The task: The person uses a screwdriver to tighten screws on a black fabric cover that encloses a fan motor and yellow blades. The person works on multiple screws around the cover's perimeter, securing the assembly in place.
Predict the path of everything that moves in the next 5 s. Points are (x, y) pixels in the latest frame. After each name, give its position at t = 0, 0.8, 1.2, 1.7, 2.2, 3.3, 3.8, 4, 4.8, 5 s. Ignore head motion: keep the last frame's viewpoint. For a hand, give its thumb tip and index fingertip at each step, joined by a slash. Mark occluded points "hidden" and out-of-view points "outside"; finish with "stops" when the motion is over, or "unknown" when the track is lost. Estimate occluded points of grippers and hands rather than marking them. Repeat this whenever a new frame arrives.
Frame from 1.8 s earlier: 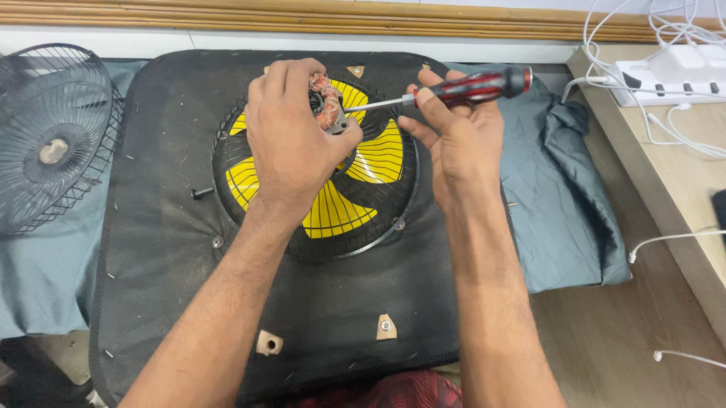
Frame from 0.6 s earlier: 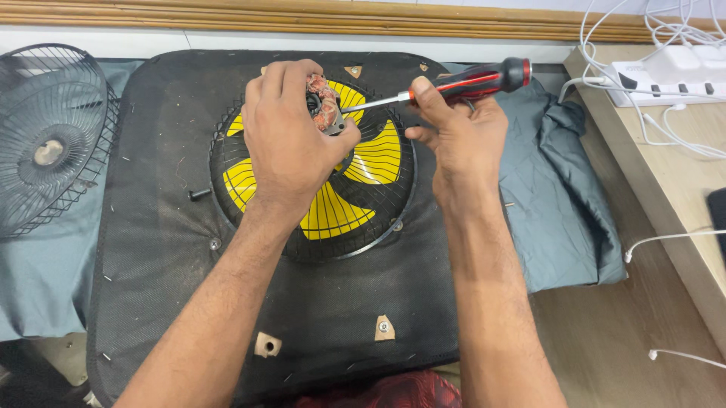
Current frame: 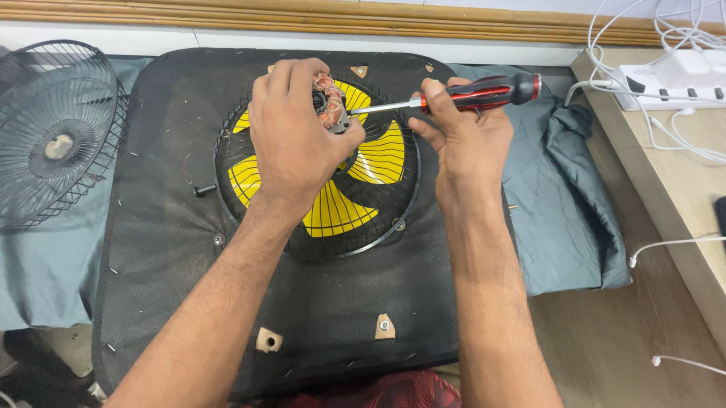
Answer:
red and black screwdriver: (447, 99) (534, 173) (531, 172) (509, 51) outside outside outside outside stops
small dark screw: hidden hidden hidden hidden (306, 8) (276, 55) (274, 50) (273, 50) (274, 49) (268, 45)
left hand: (348, 118)/(323, 72) (345, 132)/(279, 54) (280, 127)/(263, 111) (257, 75)/(251, 75) (308, 27)/(307, 23) (277, 60)/(269, 55) (277, 59)/(268, 53) (279, 58)/(271, 52) (279, 57)/(272, 48) (281, 54)/(275, 55)
right hand: (435, 87)/(453, 81) (512, 193)/(533, 188) (515, 188)/(531, 181) (455, 64)/(473, 57) (318, 3)/(336, 1) outside outside outside outside outside

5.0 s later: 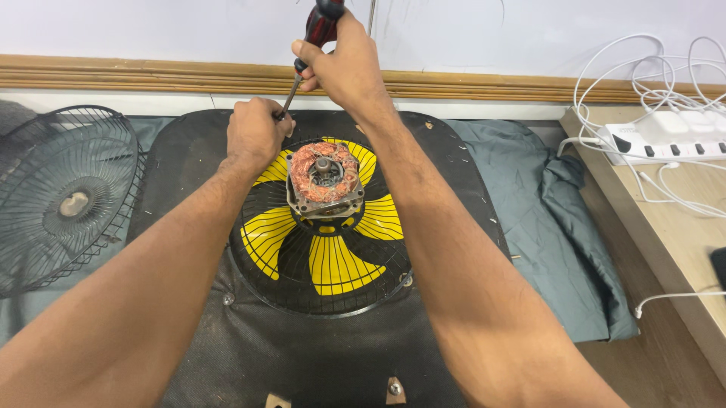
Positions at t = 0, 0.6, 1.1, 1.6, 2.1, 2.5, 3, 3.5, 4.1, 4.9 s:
red and black screwdriver: (309, 51) (295, 50) (301, 51) (295, 45) (286, 48) (296, 49) (291, 48) (289, 51) (303, 44) (358, 51)
left hand: (292, 124)/(285, 124) (293, 126)/(285, 122) (293, 127)/(285, 120) (293, 131)/(284, 120) (293, 129)/(286, 127) (295, 130)/(284, 124) (281, 125)/(281, 117) (286, 123)/(281, 115) stops
right hand: (297, 42)/(314, 26) (285, 44)/(305, 15) (287, 43)/(313, 23) (277, 38)/(303, 15) (271, 48)/(295, 2) (276, 39)/(295, 29) (284, 48)/(295, 13) (272, 50)/(289, 18) (290, 32)/(310, 25) (350, 37)/(367, 31)

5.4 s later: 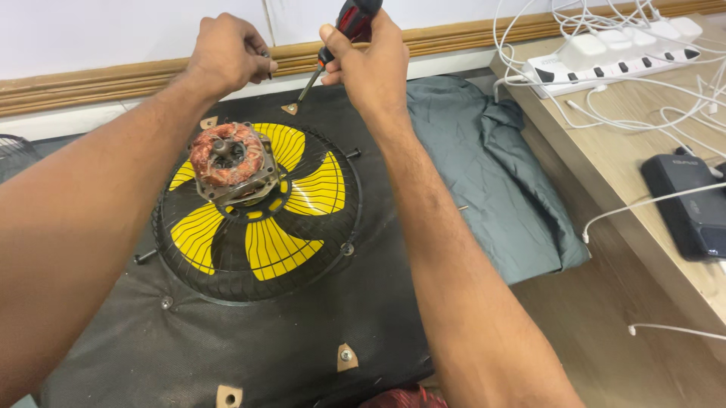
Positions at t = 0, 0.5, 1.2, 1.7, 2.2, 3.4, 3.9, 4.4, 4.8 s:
red and black screwdriver: (335, 44) (388, 61) (416, 55) (401, 36) (385, 23) (374, 28) (372, 30) (369, 32) (377, 32)
small dark screw: (269, 68) (332, 82) (363, 90) (362, 84) stops
left hand: (273, 65)/(263, 62) (330, 80)/(328, 75) (357, 85)/(363, 82) (361, 89)/(361, 79) (366, 90)/(363, 85) (364, 94)/(365, 86) (363, 94)/(363, 86) (367, 88)/(357, 81) (367, 92)/(360, 81)
right hand: (327, 27)/(343, 25) (383, 49)/(397, 46) (415, 40)/(426, 48) (408, 19)/(410, 35) (388, 1)/(388, 21) (378, 14)/(373, 25) (375, 16)/(376, 28) (372, 33)/(379, 27) (377, 26)/(381, 32)

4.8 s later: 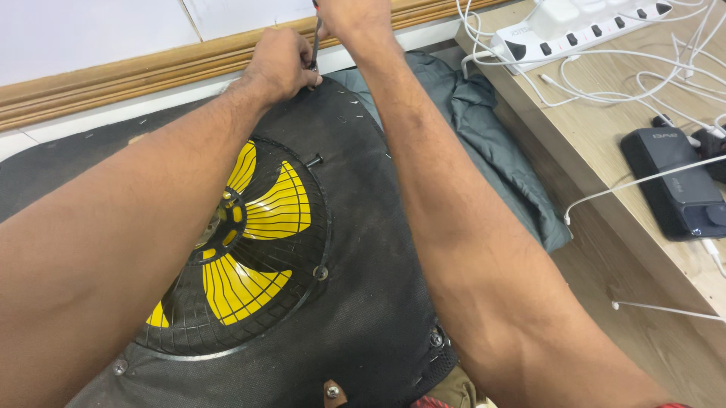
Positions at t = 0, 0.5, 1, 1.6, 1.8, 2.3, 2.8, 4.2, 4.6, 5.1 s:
right hand: (318, 2)/(324, 8) outside/(316, 5) outside/(318, 5) outside/(318, 7) outside/(316, 2) outside/(329, 1) outside/(305, 10) outside outside unknown

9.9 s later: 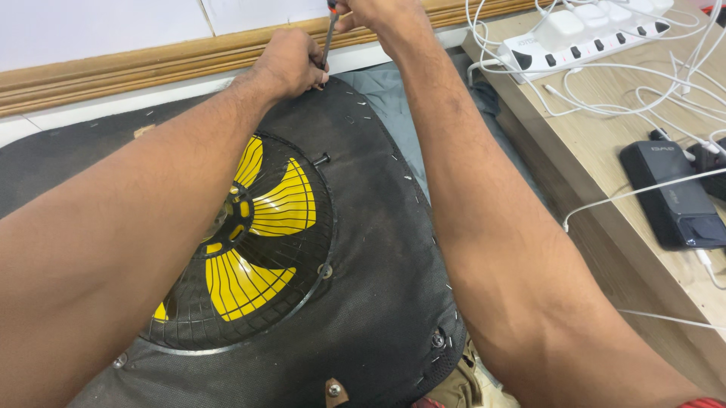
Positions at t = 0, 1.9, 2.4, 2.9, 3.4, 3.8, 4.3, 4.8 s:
red and black screwdriver: (334, 9) hidden (343, 15) (336, 13) (335, 18) (330, 3) outside outside
left hand: (324, 77)/(323, 71) (324, 77)/(322, 72) (324, 78)/(322, 70) (322, 80)/(322, 69) (316, 43)/(296, 19) (213, 118)/(178, 110) (223, 134)/(204, 154) (223, 142)/(205, 148)

